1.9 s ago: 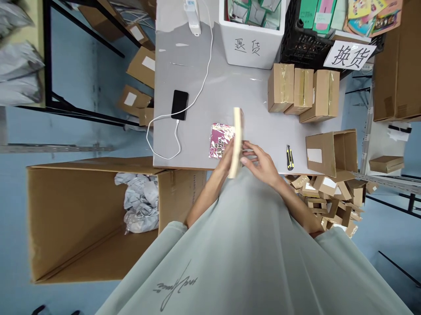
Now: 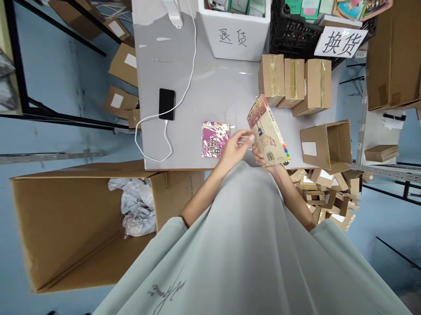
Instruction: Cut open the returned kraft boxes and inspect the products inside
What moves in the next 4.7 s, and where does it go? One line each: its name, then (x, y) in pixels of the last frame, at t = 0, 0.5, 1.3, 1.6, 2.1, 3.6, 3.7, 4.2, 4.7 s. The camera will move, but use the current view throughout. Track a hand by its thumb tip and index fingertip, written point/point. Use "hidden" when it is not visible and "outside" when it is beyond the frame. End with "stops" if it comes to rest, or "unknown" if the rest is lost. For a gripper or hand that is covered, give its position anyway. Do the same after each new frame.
cream illustrated book: (268, 132) (263, 139) (281, 133) (286, 121) (314, 67) outside outside hidden hidden
purple plastic-wrapped book: (215, 139) (215, 139) (215, 139) (215, 139) (215, 139) (216, 142) (218, 144) (237, 146) (238, 145)
left hand: (253, 137)/(252, 135) (253, 135)/(255, 134) (281, 129)/(279, 134) (285, 120)/(277, 123) (309, 71)/(297, 77) (209, 148)/(206, 144) (214, 149)/(211, 150) (229, 156)/(229, 152) unknown
right hand: (261, 136)/(253, 149) (277, 143)/(263, 153) (280, 137)/(270, 133) (295, 126)/(277, 126) (324, 84)/(311, 86) (231, 152)/(231, 149) (232, 153)/(233, 151) (251, 155)/(250, 154) (253, 154)/(252, 156)

